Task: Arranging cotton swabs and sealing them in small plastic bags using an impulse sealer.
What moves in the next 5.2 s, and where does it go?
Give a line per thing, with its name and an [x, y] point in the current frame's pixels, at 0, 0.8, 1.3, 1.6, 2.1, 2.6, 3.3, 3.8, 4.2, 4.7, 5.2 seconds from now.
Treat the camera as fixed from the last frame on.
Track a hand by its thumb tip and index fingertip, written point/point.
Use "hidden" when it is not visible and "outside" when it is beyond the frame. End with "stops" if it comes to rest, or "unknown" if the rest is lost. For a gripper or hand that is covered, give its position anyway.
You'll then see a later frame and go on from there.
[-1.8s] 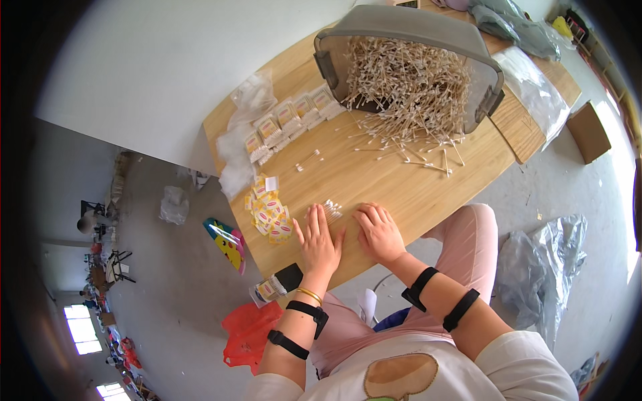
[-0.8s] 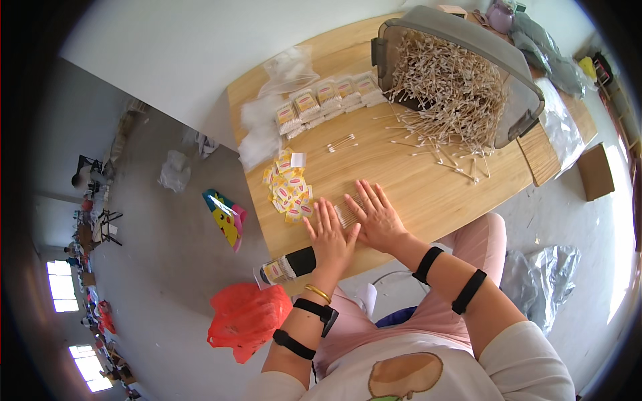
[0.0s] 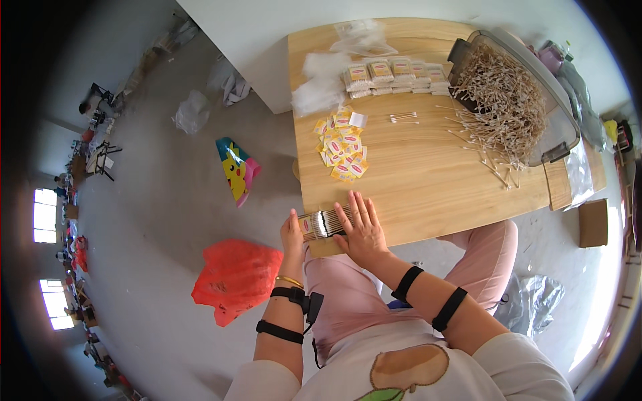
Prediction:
bunch of cotton swabs: [332, 222] [328, 221] [317, 224] [318, 223] [308, 221] [304, 223] [303, 225] [267, 234] [277, 224] [375, 235] [430, 245]
small clear bag with yellow label: [310, 226] [303, 226] [299, 228] [297, 229] [294, 226] [290, 228] [291, 229] [256, 240] [257, 253] [413, 309] [493, 333]
left hand: [291, 209]/[302, 218] [289, 214]/[300, 228] [282, 222]/[296, 222] [302, 220]/[305, 218] [309, 217]/[309, 215] [307, 219]/[306, 217] [305, 220]/[304, 219] [262, 231]/[264, 230] [271, 229]/[274, 215] [382, 255]/[373, 222] [421, 237]/[417, 223]
right hand: [334, 237]/[338, 203] [330, 240]/[342, 200] [334, 234]/[336, 204] [333, 227]/[330, 209] [318, 231]/[317, 218] [321, 218]/[316, 207] [326, 218]/[322, 211] [293, 240]/[291, 229] [294, 238]/[296, 230] [399, 224]/[393, 214] [452, 223]/[443, 212]

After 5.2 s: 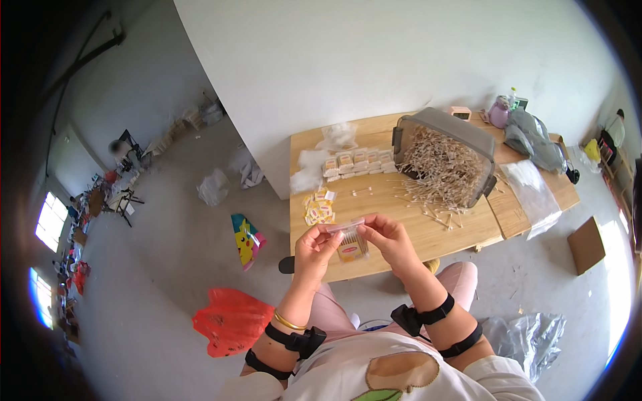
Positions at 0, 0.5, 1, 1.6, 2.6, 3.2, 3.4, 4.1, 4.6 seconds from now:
bunch of cotton swabs: [349, 243] [343, 242] [348, 243] [349, 247] hidden hidden [358, 263] [355, 259] [359, 255]
small clear bag with yellow label: [349, 243] [343, 241] [348, 242] [348, 245] [362, 266] [361, 263] [358, 262] [355, 257] [359, 255]
left hand: [339, 235]/[338, 229] [333, 232]/[334, 230] [340, 234]/[341, 230] [344, 238]/[341, 236] [360, 262]/[353, 265] [358, 260]/[354, 260] [364, 266]/[359, 256] [354, 248]/[351, 246] [355, 251]/[350, 254]
right hand: [360, 228]/[356, 224] [354, 227]/[349, 222] [355, 229]/[354, 226] [353, 234]/[353, 231] [365, 262]/[372, 262] [363, 261]/[369, 258] [363, 258]/[366, 254] [360, 251]/[364, 247] [369, 252]/[373, 252]

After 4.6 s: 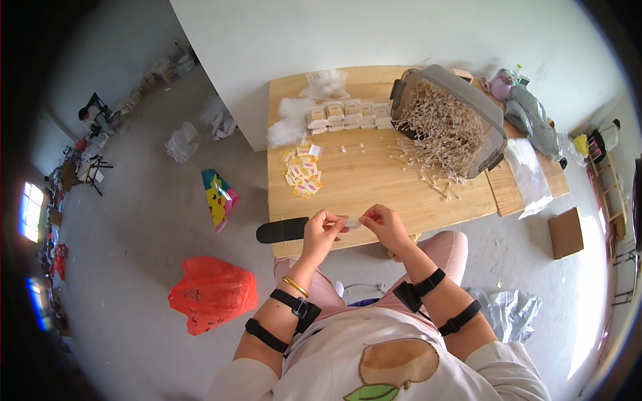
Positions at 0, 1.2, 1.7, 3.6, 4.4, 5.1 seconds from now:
bunch of cotton swabs: [350, 223] [346, 251] [355, 239] [338, 217] [350, 242] [347, 232]
small clear bag with yellow label: [350, 223] [346, 250] [354, 240] [336, 216] [350, 240] [347, 230]
left hand: [346, 218]/[340, 222] [355, 251]/[350, 240] [352, 257]/[349, 249] [313, 218]/[313, 212] [347, 232]/[339, 209] [336, 223]/[332, 220]
right hand: [361, 220]/[365, 219] [352, 237]/[353, 233] [370, 231]/[370, 232] [354, 236]/[354, 229] [362, 234]/[364, 226] [368, 223]/[372, 217]

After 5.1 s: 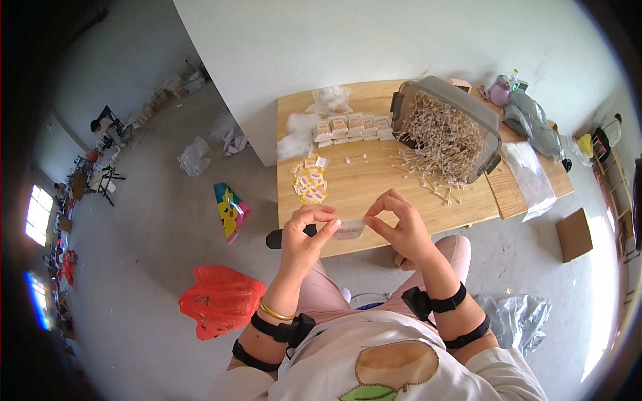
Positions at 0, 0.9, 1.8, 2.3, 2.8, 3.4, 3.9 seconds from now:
bunch of cotton swabs: [348, 231] [350, 230] hidden hidden hidden [359, 253] [348, 226]
small clear bag with yellow label: [348, 230] [350, 228] [353, 228] [359, 237] [357, 246] [359, 253] [348, 226]
left hand: [338, 223]/[335, 221] [343, 222]/[338, 219] [348, 225]/[343, 228] [357, 232]/[349, 236] [353, 240]/[345, 240] [362, 250]/[356, 237] [356, 239]/[354, 242]
right hand: [368, 223]/[372, 216] [362, 221]/[361, 218] [358, 226]/[361, 226] [361, 234]/[368, 235] [361, 241]/[370, 243] [360, 238]/[363, 238] [355, 236]/[354, 235]

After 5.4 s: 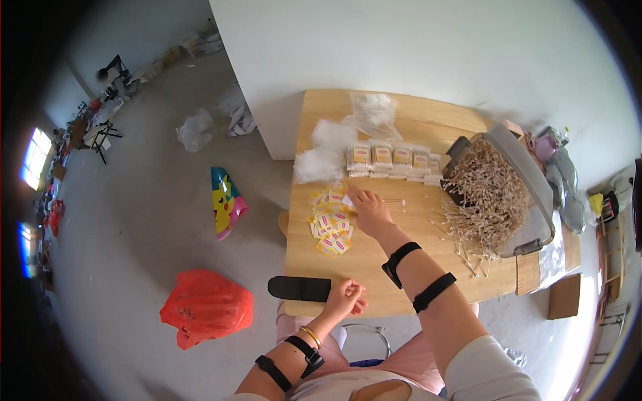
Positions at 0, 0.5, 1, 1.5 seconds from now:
left hand: [362, 286]/[363, 290] [365, 289]/[365, 291] [361, 288]/[363, 290] [327, 171]/[325, 152]
right hand: [358, 208]/[350, 196] [363, 214]/[365, 202] [388, 257]/[392, 239] [387, 259]/[392, 241]

